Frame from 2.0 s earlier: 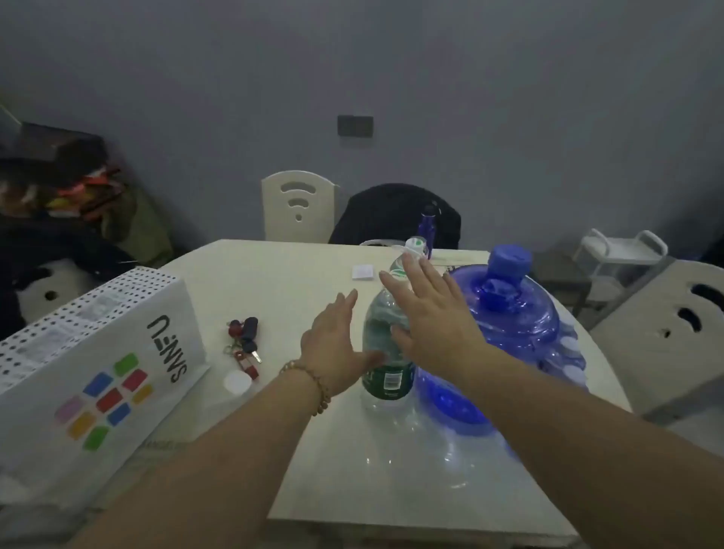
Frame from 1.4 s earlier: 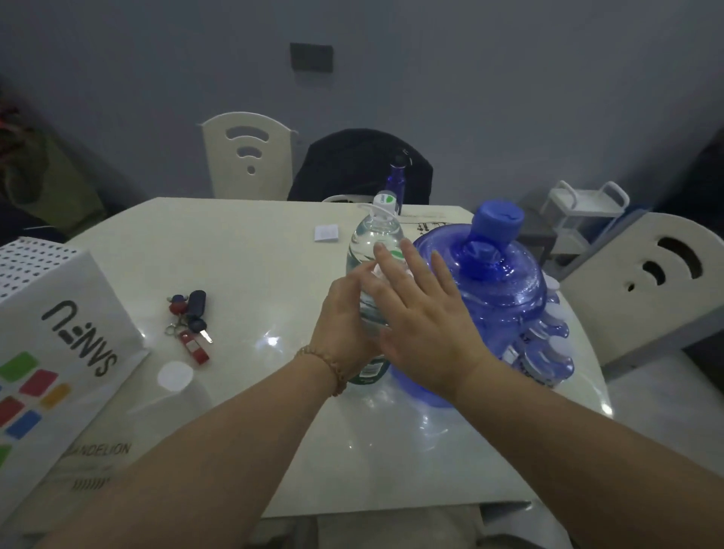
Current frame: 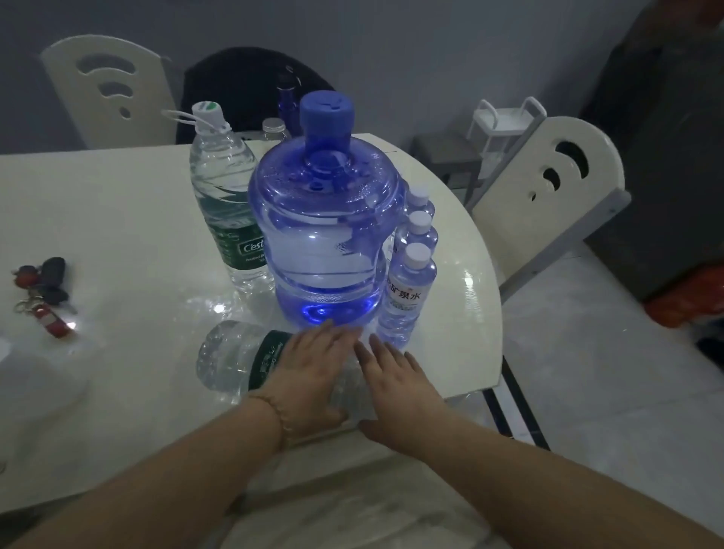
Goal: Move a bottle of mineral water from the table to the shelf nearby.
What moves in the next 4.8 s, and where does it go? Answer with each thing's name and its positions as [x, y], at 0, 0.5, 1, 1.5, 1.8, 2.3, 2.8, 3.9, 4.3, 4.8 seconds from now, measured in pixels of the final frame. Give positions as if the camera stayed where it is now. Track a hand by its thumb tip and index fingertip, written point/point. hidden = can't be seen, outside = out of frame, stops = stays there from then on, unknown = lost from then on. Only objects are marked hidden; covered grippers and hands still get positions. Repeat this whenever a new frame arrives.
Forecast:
large clear water bottle with green label: [283, 364] [296, 377] [336, 383] [717, 424] outside outside outside [576, 95] [551, 94] [531, 107]
left hand: [353, 418]/[357, 327] [274, 412]/[309, 326] [306, 416]/[331, 342] [674, 450]/outside outside outside [707, 170]/outside [571, 98]/[582, 80] [542, 91]/[561, 80] [519, 104]/[542, 100]
right hand: [352, 421]/[354, 337] [323, 432]/[314, 332] [371, 435]/[351, 341] outside outside outside outside [590, 101]/[591, 76] [559, 97]/[567, 79] [531, 104]/[551, 92]

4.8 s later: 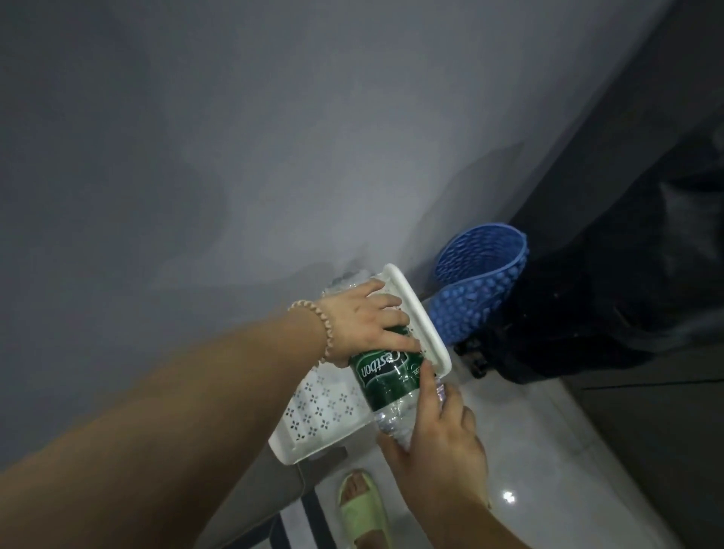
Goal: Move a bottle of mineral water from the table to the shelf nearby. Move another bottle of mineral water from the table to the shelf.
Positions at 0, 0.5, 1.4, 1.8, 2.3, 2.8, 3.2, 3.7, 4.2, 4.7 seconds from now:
large clear water bottle with green label: [387, 371] [388, 353] [381, 359] stops
left hand: [348, 359]/[420, 339] [363, 326]/[415, 328] [389, 437]/[428, 366] unknown
right hand: [371, 427]/[437, 358] [372, 412]/[417, 352] [462, 485]/[454, 411] outside unknown

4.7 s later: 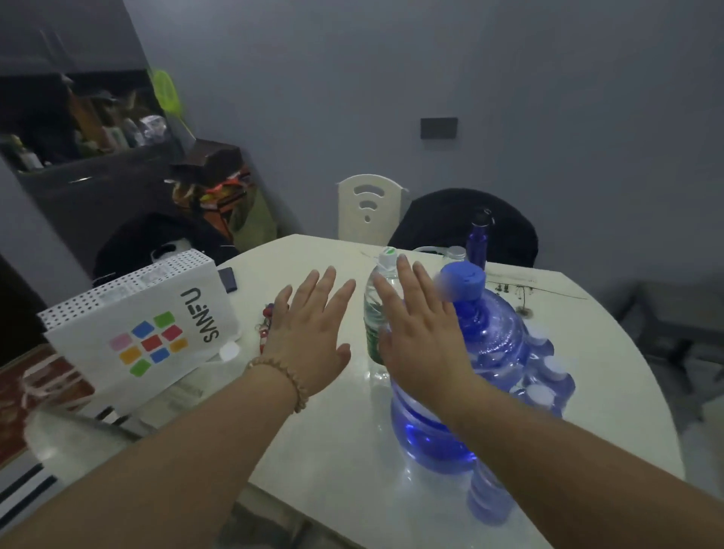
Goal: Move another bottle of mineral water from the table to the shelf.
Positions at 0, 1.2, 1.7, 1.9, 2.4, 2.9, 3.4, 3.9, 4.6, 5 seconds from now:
large clear water bottle with green label: [381, 311] [357, 329] [349, 401] [357, 432] [360, 445] [359, 440] [361, 451] outside hidden hidden
left hand: [354, 334]/[351, 273] [365, 351]/[367, 312] [368, 464]/[390, 444] [377, 499]/[409, 489] outside/[427, 484] [333, 445]/[376, 412] [330, 455]/[375, 416] outside/[489, 528] unknown
right hand: [379, 321]/[376, 268] [328, 345]/[328, 310] [339, 547]/[369, 461] outside/[399, 499] outside/[416, 483] [350, 515]/[384, 431] [358, 523]/[372, 425] outside unknown

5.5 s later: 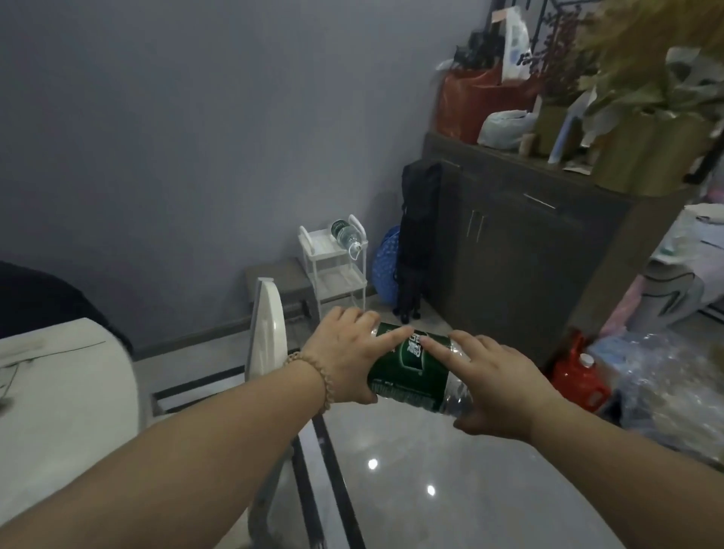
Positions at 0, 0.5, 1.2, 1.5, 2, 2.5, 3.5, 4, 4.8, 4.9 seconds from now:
large clear water bottle with green label: [414, 369] [376, 290] [348, 246] [336, 240] [327, 240] [323, 250] [326, 253] [322, 245] stops
left hand: [384, 394]/[410, 322] [370, 290]/[375, 242] [338, 229]/[347, 204] [330, 220]/[340, 201] [313, 215]/[336, 208] [310, 227]/[331, 221] [312, 230]/[332, 222] [323, 222]/[330, 204] [317, 207]/[304, 178] [305, 212]/[291, 180]
right hand: [450, 423]/[425, 331] [414, 292]/[387, 239] [362, 235]/[353, 198] [352, 226]/[345, 195] [322, 219]/[336, 202] [313, 232]/[329, 213] [317, 240]/[323, 221] [329, 228]/[332, 210] [321, 208]/[313, 180] [310, 213]/[300, 182]

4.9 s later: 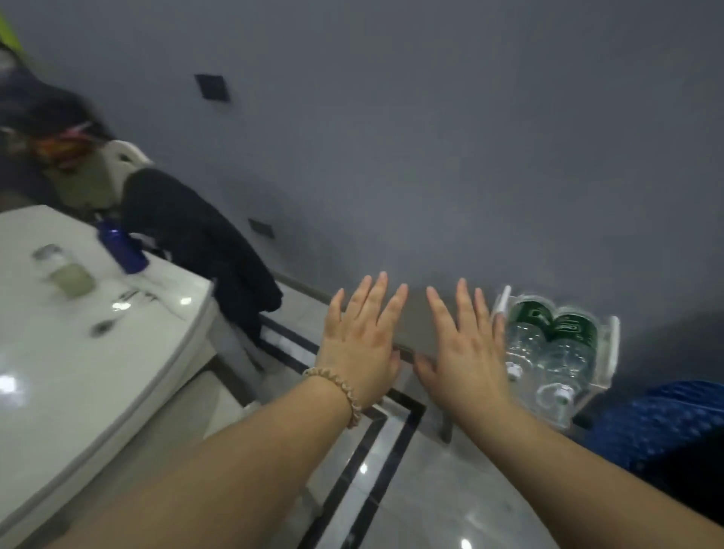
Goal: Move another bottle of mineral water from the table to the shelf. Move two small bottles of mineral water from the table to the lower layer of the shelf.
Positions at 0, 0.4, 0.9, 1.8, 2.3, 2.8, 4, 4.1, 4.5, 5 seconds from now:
left hand: [400, 345]/[401, 279] outside outside outside outside outside outside outside outside unknown
right hand: [413, 350]/[432, 284] [12, 522]/outside outside outside outside outside outside outside outside unknown

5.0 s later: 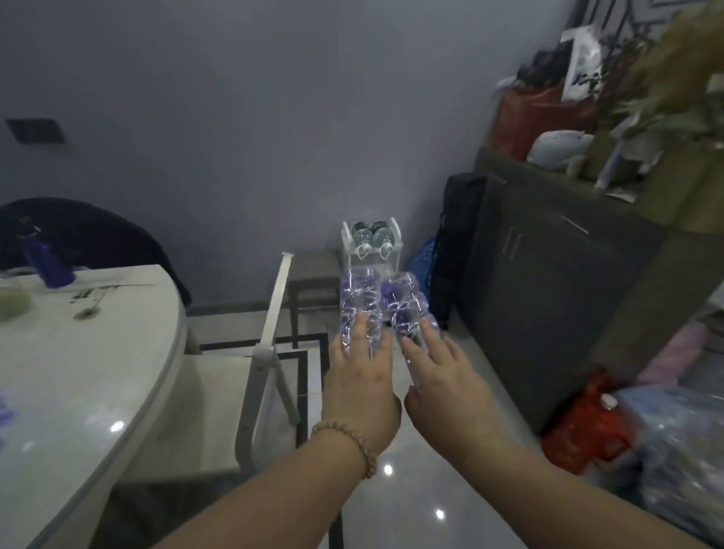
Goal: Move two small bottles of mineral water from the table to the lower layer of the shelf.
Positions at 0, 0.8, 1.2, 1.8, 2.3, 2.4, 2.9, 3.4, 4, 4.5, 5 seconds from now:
small bluish water bottle with white cap: [361, 314] [411, 232] [409, 225] [387, 256] [380, 276] stops
small bluish water bottle with white cap: [409, 315] [436, 236] [428, 225] [402, 254] [393, 277] [391, 277] stops
left hand: [398, 388]/[386, 320] [429, 266]/[426, 234] [428, 249]/[420, 226] [401, 268]/[395, 257] [391, 291]/[385, 275] [390, 290]/[383, 275] [385, 282]/[385, 278] [385, 290]/[384, 278] [382, 284]/[383, 277] stops
right hand: [407, 383]/[403, 327] [434, 268]/[429, 243] [430, 248]/[423, 229] [403, 266]/[399, 256] [394, 291]/[392, 280] [392, 291]/[391, 280] [389, 286]/[385, 280] [389, 291]/[386, 280] [390, 294]/[385, 285] [383, 297]/[384, 281] [384, 292]/[381, 284]

